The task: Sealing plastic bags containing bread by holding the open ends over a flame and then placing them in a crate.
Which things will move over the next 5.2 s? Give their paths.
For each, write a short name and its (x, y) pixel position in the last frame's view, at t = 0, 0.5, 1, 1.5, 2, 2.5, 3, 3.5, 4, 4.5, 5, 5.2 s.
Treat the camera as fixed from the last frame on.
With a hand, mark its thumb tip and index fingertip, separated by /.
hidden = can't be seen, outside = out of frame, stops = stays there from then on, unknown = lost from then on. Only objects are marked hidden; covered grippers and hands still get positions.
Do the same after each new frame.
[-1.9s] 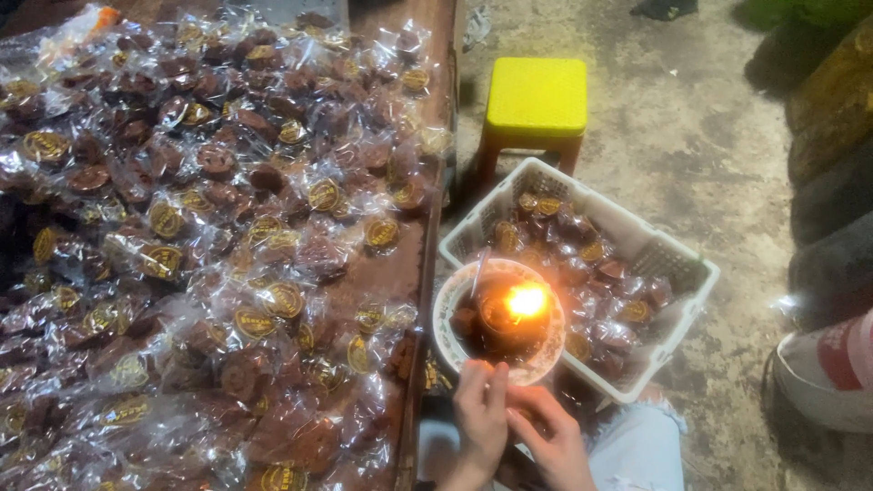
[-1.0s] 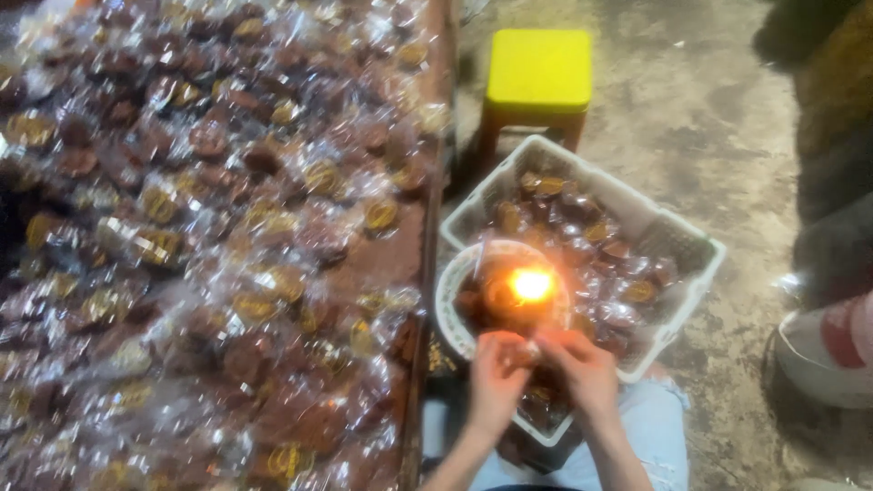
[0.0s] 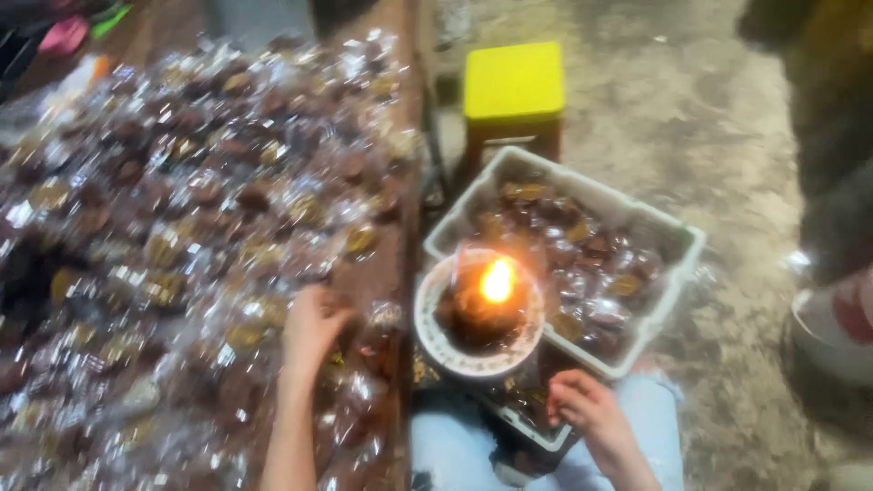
bread in clear plastic bag: (341, 322) (513, 371) (503, 390) (501, 370) (539, 365) (587, 392) hidden hidden hidden hidden hidden hidden
bread in clear plastic bag: (305, 345) (305, 345) (305, 345) (305, 345) (305, 345) (305, 345) (309, 339) (514, 383) (558, 394) (523, 398) (518, 375) (516, 348)
left hand: (341, 312)/(328, 302) (503, 362)/(500, 340) (475, 353)/(493, 374) (480, 349)/(465, 323) (525, 372)/(517, 343) (552, 413)/(565, 409) (330, 342)/(309, 328) (510, 376)/(495, 337) (548, 419)/(553, 374) (498, 370)/(511, 380) (491, 367)/(493, 347) (507, 365)/(498, 338)
right hand: (556, 387)/(551, 384) (530, 366)/(528, 347) (502, 381)/(506, 357) (500, 344)/(493, 338) (543, 341)/(539, 336) (604, 369)/(603, 358) (629, 347)/(624, 349) (563, 399)/(548, 372) (582, 396)/(580, 361) (541, 400)/(548, 384) (521, 357)/(516, 353) (519, 329)/(512, 327)

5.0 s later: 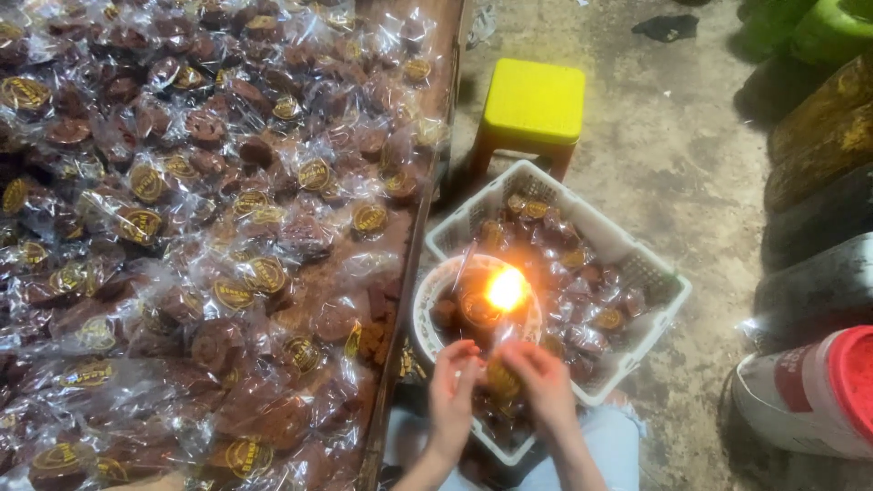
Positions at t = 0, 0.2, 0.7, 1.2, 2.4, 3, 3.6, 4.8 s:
bread in clear plastic bag: (501, 375) (503, 349) (518, 389) (606, 323) hidden hidden hidden hidden
bread in clear plastic bag: (353, 338) (353, 338) (353, 338) hidden (520, 420) (524, 409) (527, 401) (546, 400)
left hand: (477, 362)/(478, 344) (491, 364)/(482, 337) (508, 390)/(520, 382) (378, 326)/(372, 299) (537, 429)/(543, 410) (528, 441)/(556, 435) (496, 352)/(510, 370) (526, 404)/(548, 379)
right hand: (505, 359)/(497, 354) (509, 331)/(500, 329) (534, 376)/(532, 356) (639, 363)/(643, 349) (509, 425)/(525, 411) (526, 432)/(512, 437) (528, 391)/(547, 369) (569, 380)/(568, 369)

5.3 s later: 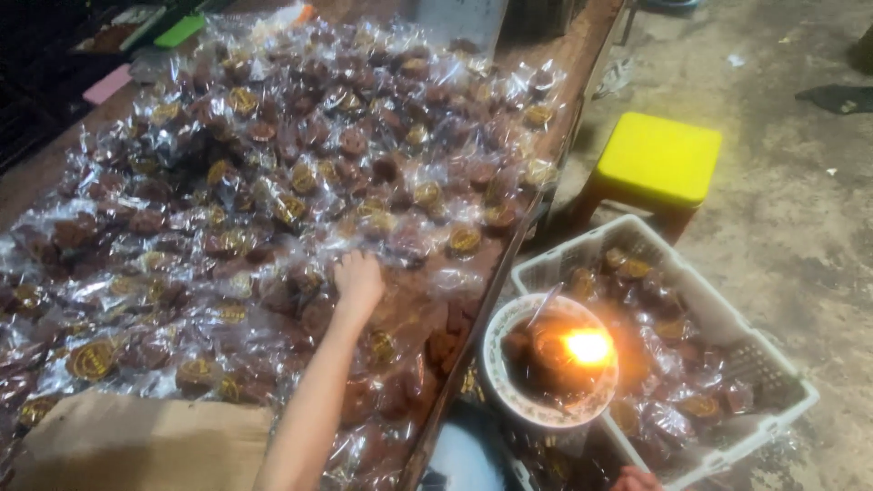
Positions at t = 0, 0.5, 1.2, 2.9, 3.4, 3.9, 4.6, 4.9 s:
bread in clear plastic bag: (360, 266) (535, 393) (574, 426) hidden hidden hidden hidden hidden
bread in clear plastic bag: (406, 245) (406, 245) (406, 245) (432, 259) (586, 425) (593, 427) (568, 410) (602, 378)
left hand: (380, 281)/(368, 259) (517, 349)/(549, 387) (579, 387)/(585, 403) (437, 291)/(440, 264) (583, 447)/(598, 415) (618, 424)/(616, 417) (585, 392)/(581, 409) (610, 413)/(604, 386)

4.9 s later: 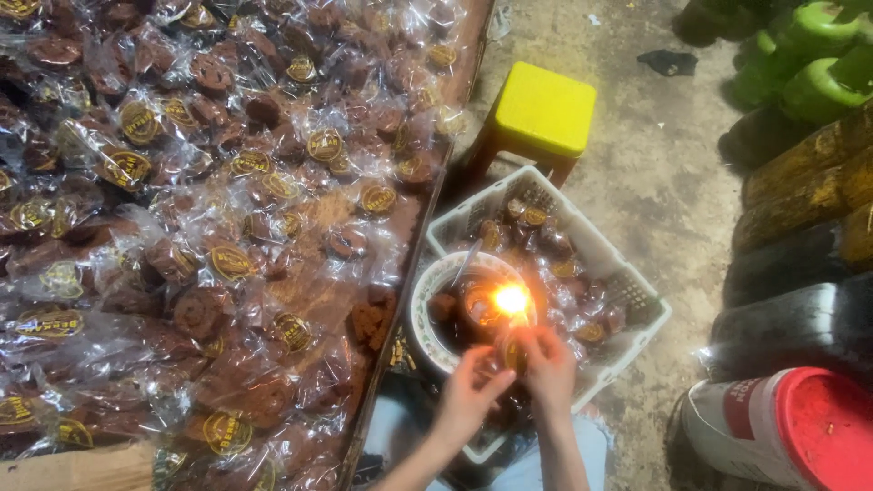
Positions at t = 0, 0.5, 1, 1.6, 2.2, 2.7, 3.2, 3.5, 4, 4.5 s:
bread in clear plastic bag: (513, 351) (507, 395) hidden hidden hidden hidden hidden hidden hidden hidden
bread in clear plastic bag: (341, 245) (341, 245) (310, 255) (514, 398) (499, 385) (507, 378) (551, 364) hidden hidden hidden
bread in clear plastic bag: hidden hidden hidden (285, 229) (285, 229) (285, 229) (285, 229) (176, 282) (263, 291) (514, 383)
left hand: (512, 375)/(500, 348) (490, 388)/(497, 387) (309, 302)/(320, 249) (489, 359)/(494, 352) (498, 351)/(494, 345) (495, 363)/(493, 341) (390, 314)/(387, 281) (216, 279)/(128, 258) (300, 286)/(287, 265) (481, 360)/(497, 365)
right hand: (521, 336)/(513, 334) (526, 390)/(543, 373) (585, 380)/(584, 363) (504, 385)/(494, 370) (494, 374)/(485, 367) (518, 354)/(515, 349) (575, 378)/(586, 350) (563, 378)/(563, 368) (496, 388)/(495, 375) (516, 361)/(504, 362)

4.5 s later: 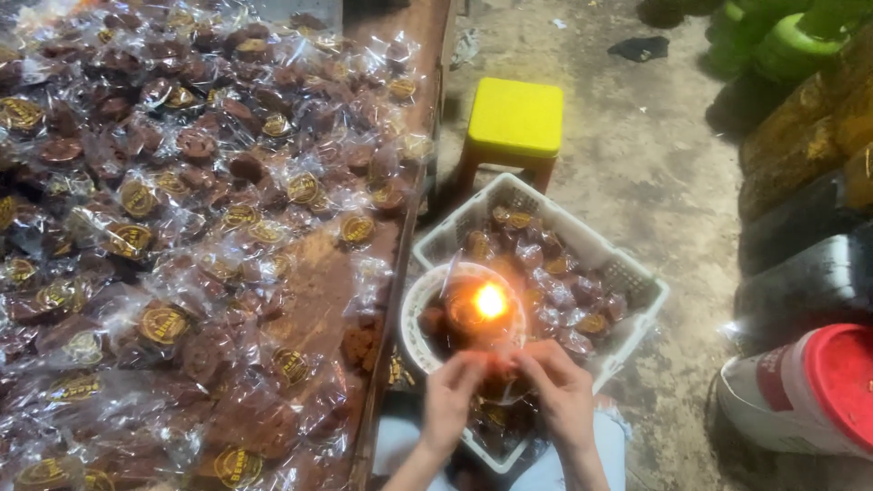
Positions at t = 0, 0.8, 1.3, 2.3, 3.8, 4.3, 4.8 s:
bread in clear plastic bag: (499, 378) (501, 347) (518, 389) hidden hidden hidden hidden
bread in clear plastic bag: (355, 228) (355, 228) (355, 228) (359, 234) (510, 355) (515, 387) hidden
left hand: (483, 361)/(501, 364) (510, 363)/(503, 341) (510, 387)/(528, 391) (374, 235)/(366, 223) (510, 362)/(501, 342) (501, 401)/(515, 386) (260, 343)/(192, 339)
right hand: (521, 358)/(511, 361) (510, 335)/(502, 350) (522, 368)/(529, 358) (540, 406)/(542, 400) (525, 334)/(515, 331) (532, 378)/(544, 353) (605, 353)/(592, 343)

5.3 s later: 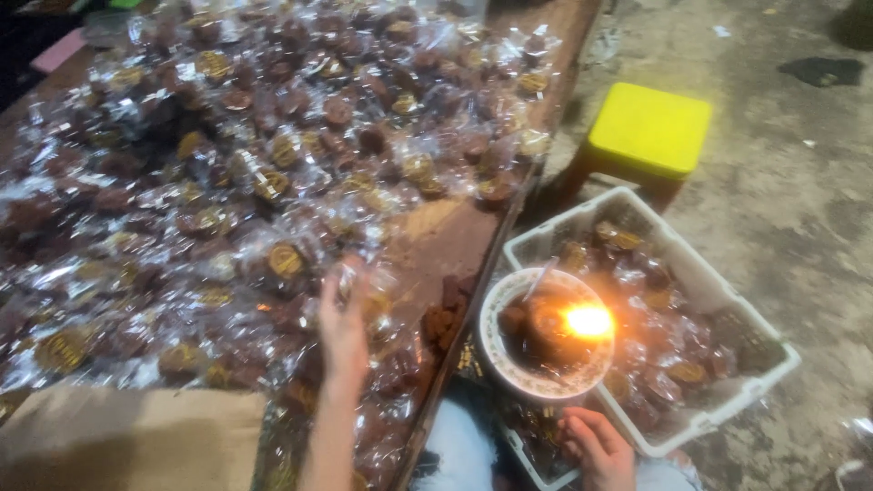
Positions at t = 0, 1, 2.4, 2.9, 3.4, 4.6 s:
bread in clear plastic bag: (360, 289) (577, 427) (662, 404) hidden hidden hidden
bread in clear plastic bag: hidden hidden hidden (310, 240) (524, 340) (585, 447)
left hand: (365, 280)/(354, 259) (562, 372)/(576, 397) (542, 365)/(556, 335) (351, 229)/(320, 220) (505, 342)/(509, 306) (581, 398)/(590, 415)
right hand: (575, 425)/(567, 413) (593, 413)/(598, 422) (673, 437)/(683, 404) unknown

